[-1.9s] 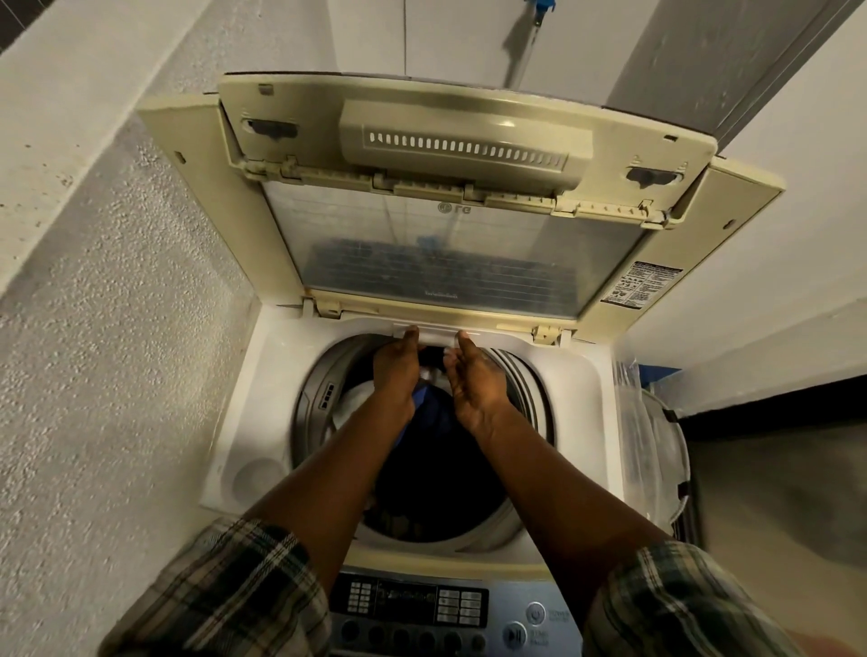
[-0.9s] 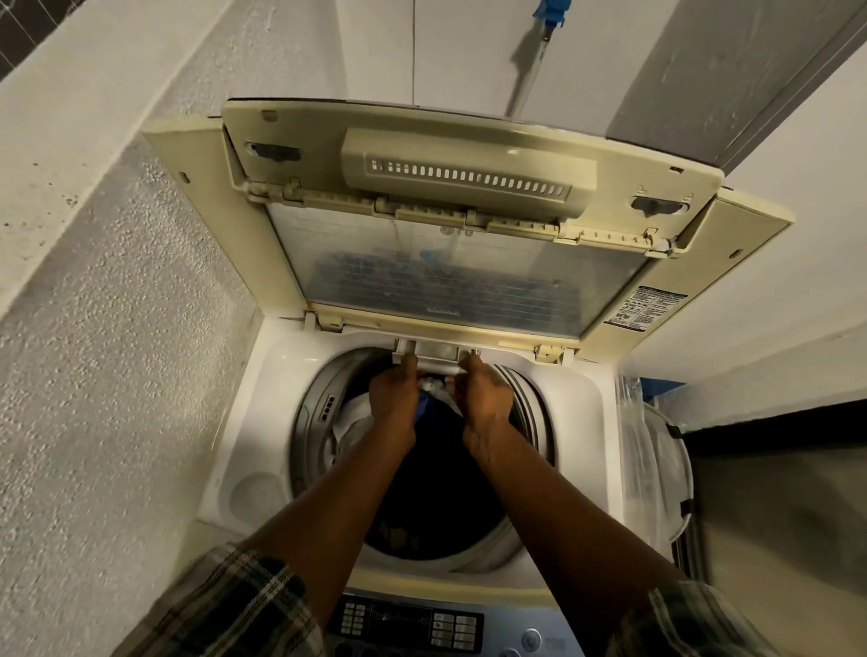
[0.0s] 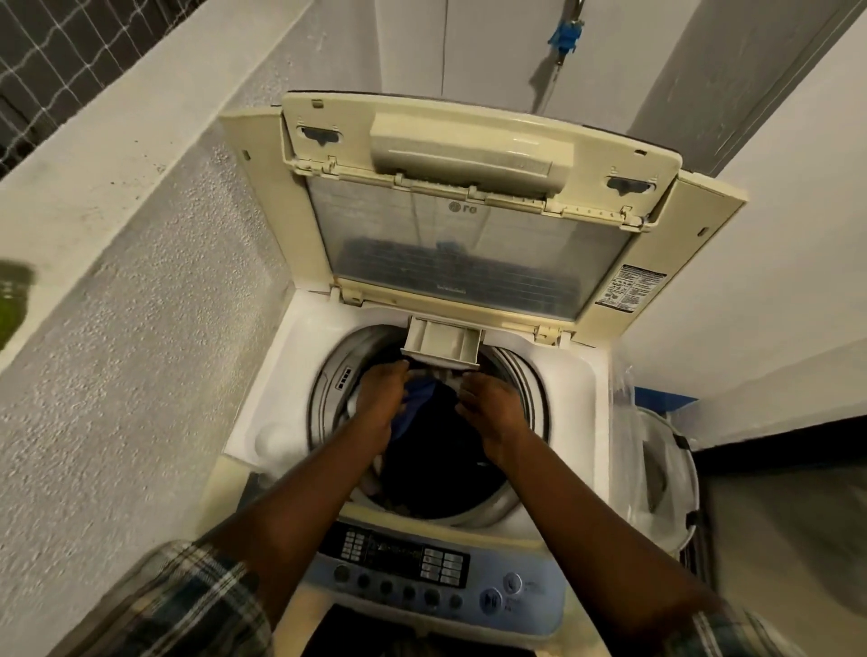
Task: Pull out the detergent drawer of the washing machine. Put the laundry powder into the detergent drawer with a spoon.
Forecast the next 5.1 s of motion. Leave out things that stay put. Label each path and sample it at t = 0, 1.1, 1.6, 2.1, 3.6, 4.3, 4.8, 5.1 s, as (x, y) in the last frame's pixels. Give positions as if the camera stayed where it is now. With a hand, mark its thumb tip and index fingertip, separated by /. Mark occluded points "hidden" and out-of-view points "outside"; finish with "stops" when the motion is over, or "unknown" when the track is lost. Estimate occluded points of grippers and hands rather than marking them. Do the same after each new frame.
left hand: (405, 364)/(415, 375) outside outside outside outside outside outside outside
right hand: (466, 382)/(459, 381) outside outside outside outside outside outside outside

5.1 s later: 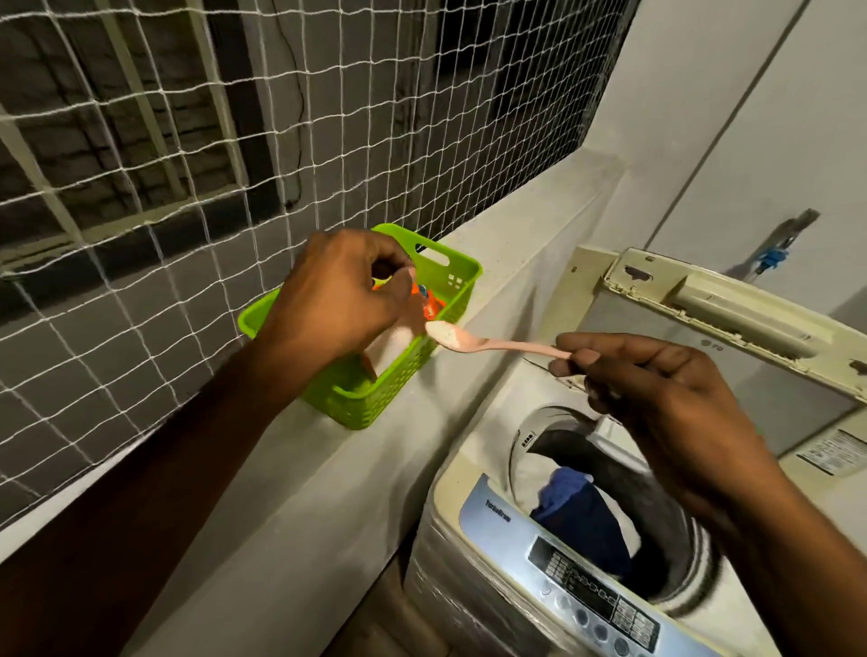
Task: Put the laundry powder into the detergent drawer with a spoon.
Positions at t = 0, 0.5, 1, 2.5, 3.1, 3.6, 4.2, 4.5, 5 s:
pink plastic spoon: (504, 345) (681, 389) (708, 450) (679, 445) (638, 360) (445, 335) (362, 321) (366, 342) hidden
orange laundry powder packet: (404, 322) (380, 314) (380, 314) (380, 314) (380, 314) (380, 314) (369, 322) (385, 310) (347, 314)
left hand: (410, 268)/(413, 271) (614, 347)/(605, 354) (617, 448)/(615, 452) (613, 435)/(613, 436) (517, 364)/(523, 367) (351, 314)/(355, 317) (338, 317)/(341, 319) (350, 316)/(355, 317) (493, 320)/(494, 327)
right hand: (585, 363)/(564, 347) (758, 421)/(743, 405) (739, 479)/(732, 467) (717, 475)/(705, 461) (680, 387)/(674, 364) (482, 344)/(472, 326) (365, 323)/(377, 326) (357, 349)/(373, 340) (549, 354)/(542, 342)

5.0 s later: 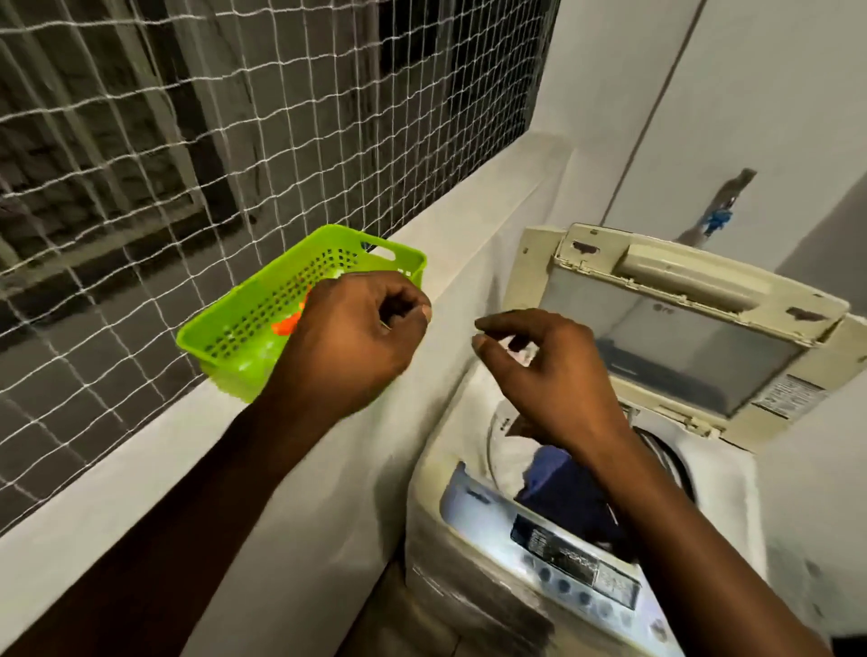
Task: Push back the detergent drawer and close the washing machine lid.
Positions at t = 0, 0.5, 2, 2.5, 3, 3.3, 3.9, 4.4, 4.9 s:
white detergent drawer: (591, 411) (591, 411) (593, 409) (597, 401) (596, 401) (596, 400) (594, 399) (596, 394) (605, 400)
left hand: (420, 308)/(424, 314) (591, 365)/(591, 368) (575, 413)/(572, 421) (582, 403)/(583, 403) (580, 394)/(578, 400) (581, 396)/(581, 401) (583, 393)/(581, 399) (586, 399)/(593, 399) (611, 362)/(611, 342)
right hand: (482, 335)/(476, 324) (642, 380)/(634, 369) (608, 427)/(603, 429) (614, 411)/(607, 415) (609, 405)/(600, 411) (610, 405)/(602, 411) (610, 402)/(602, 410) (610, 412)/(605, 408) (669, 379)/(669, 360)

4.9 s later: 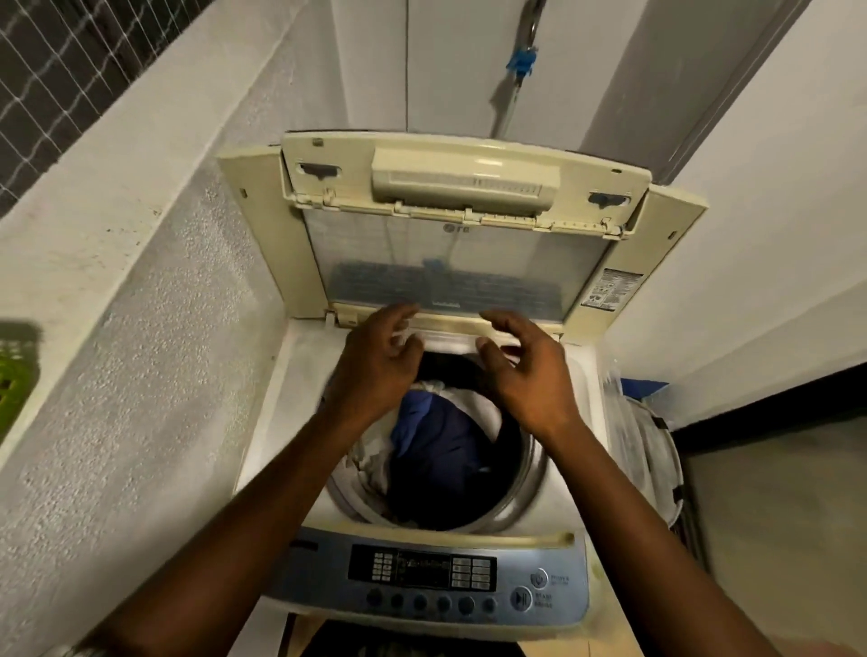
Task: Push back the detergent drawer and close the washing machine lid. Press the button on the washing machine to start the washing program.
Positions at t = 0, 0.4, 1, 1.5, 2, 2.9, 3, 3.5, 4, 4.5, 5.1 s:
washing machine lid: (455, 241) (455, 241) (452, 268) (453, 357) (439, 438) (435, 450) stops
left hand: (418, 335)/(415, 304) (450, 220)/(439, 161) (440, 243)/(436, 175) (427, 398)/(414, 338) (435, 559)/(405, 523) (405, 553)/(408, 530) (396, 569)/(403, 534) outside/(377, 614) outside/(378, 611) outside/(376, 613) outside/(389, 607)
right hand: (485, 339)/(482, 311) (501, 222)/(521, 153) (488, 245)/(504, 181) (502, 402)/(494, 350) (472, 543)/(463, 519) (473, 592)/(459, 526) (496, 606)/(481, 540) (554, 654)/(541, 604) (551, 651)/(540, 624) outside/(541, 617) outside/(534, 630)

